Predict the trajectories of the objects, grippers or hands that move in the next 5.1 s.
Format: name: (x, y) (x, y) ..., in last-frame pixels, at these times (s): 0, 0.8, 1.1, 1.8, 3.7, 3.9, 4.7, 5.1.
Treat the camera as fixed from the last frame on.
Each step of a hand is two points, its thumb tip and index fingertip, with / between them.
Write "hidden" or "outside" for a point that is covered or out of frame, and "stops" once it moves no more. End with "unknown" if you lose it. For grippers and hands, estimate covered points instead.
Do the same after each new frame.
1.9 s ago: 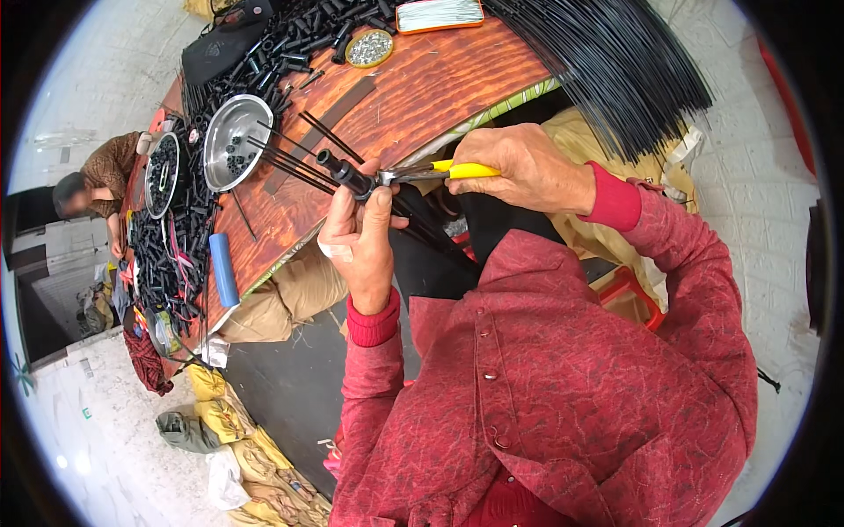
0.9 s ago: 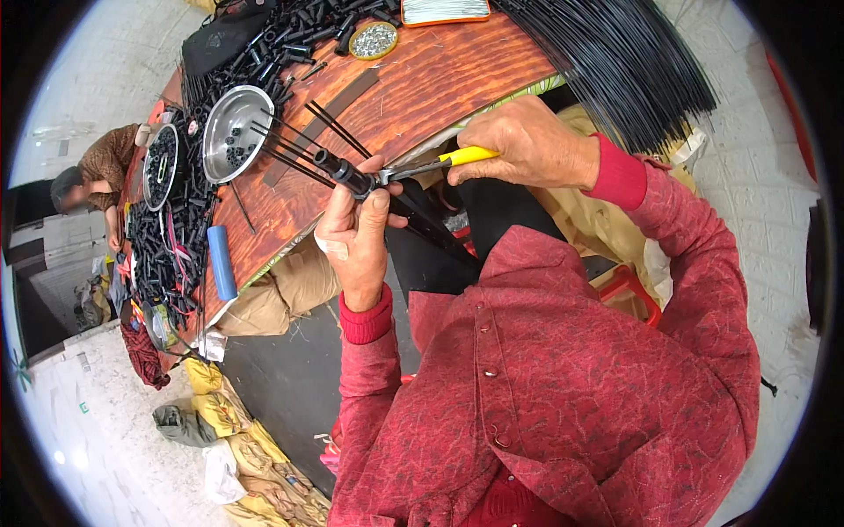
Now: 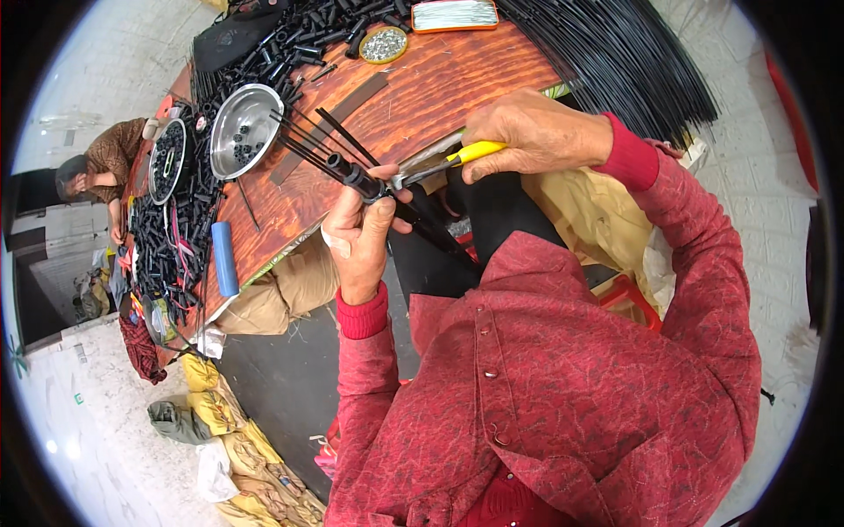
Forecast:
yellow-handled cutting pliers: (448, 162) (448, 157) (447, 157) (442, 156) (435, 170) stops
left hand: (390, 196)/(388, 168) (388, 190)/(380, 163) (387, 190)/(379, 163) (384, 190)/(376, 165) (376, 194)/(367, 166) (378, 194)/(369, 168) (381, 196)/(375, 174) (376, 195)/(372, 174)
right hand: (476, 185)/(483, 159) (484, 169)/(476, 148) (485, 169)/(472, 146) (484, 155)/(473, 140) (464, 189)/(451, 175) (463, 190)/(456, 178) (467, 197)/(462, 203) (450, 197)/(467, 199)

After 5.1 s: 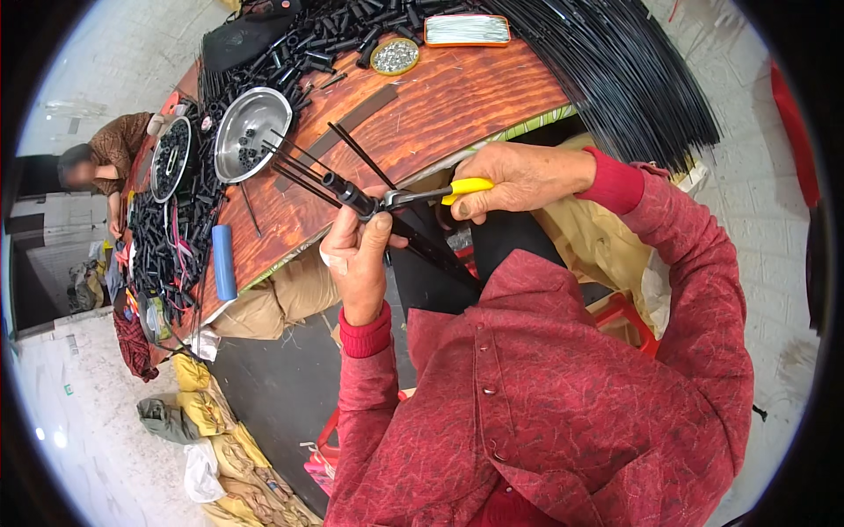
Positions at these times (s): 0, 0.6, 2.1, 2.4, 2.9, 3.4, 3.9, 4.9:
yellow-handled cutting pliers: (443, 192) (434, 197) (506, 192) (490, 197) (460, 204) (459, 105) stops
black umbrella frame with ribs: (390, 221) (381, 225) (434, 226) (419, 238) (389, 227) (377, 219) (349, 227) (333, 247)
left hand: (384, 211)/(379, 189) (374, 217)/(370, 192) (439, 227)/(431, 192) (430, 241)/(418, 200) (387, 215)/(377, 182) (351, 214)/(355, 187) (304, 235)/(289, 196) (288, 254)/(285, 223)
right hand: (457, 216)/(473, 218) (445, 224)/(461, 217) (488, 212)/(502, 212) (476, 218)/(492, 214) (468, 222)/(478, 206) (467, 120)/(479, 102) (369, 224)/(368, 207) (344, 236)/(339, 231)

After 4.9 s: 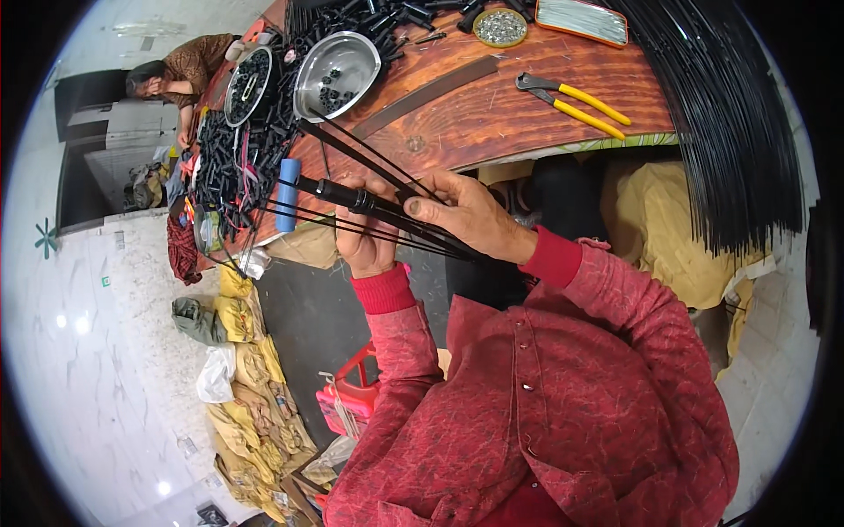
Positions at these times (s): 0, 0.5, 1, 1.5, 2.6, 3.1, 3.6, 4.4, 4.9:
black umbrella frame with ribs: (400, 215) (398, 217) (400, 215) (408, 213) (425, 194) (426, 200) (434, 208) (441, 212) (438, 188)
left hand: (352, 213)/(355, 180) (352, 221)/(348, 180) (357, 216)/(359, 177) (371, 216)/(364, 177) (408, 188)/(395, 151) (412, 191)/(403, 154) (407, 204)/(401, 164) (414, 199)/(401, 169) (424, 173)/(402, 150)
right hand: (412, 207)/(409, 198) (408, 212)/(411, 197) (403, 208)/(411, 192) (394, 215)/(405, 201) (423, 178)/(423, 172) (433, 180)/(430, 173) (430, 196)/(439, 187) (440, 199)/(448, 189) (449, 210)/(433, 161)

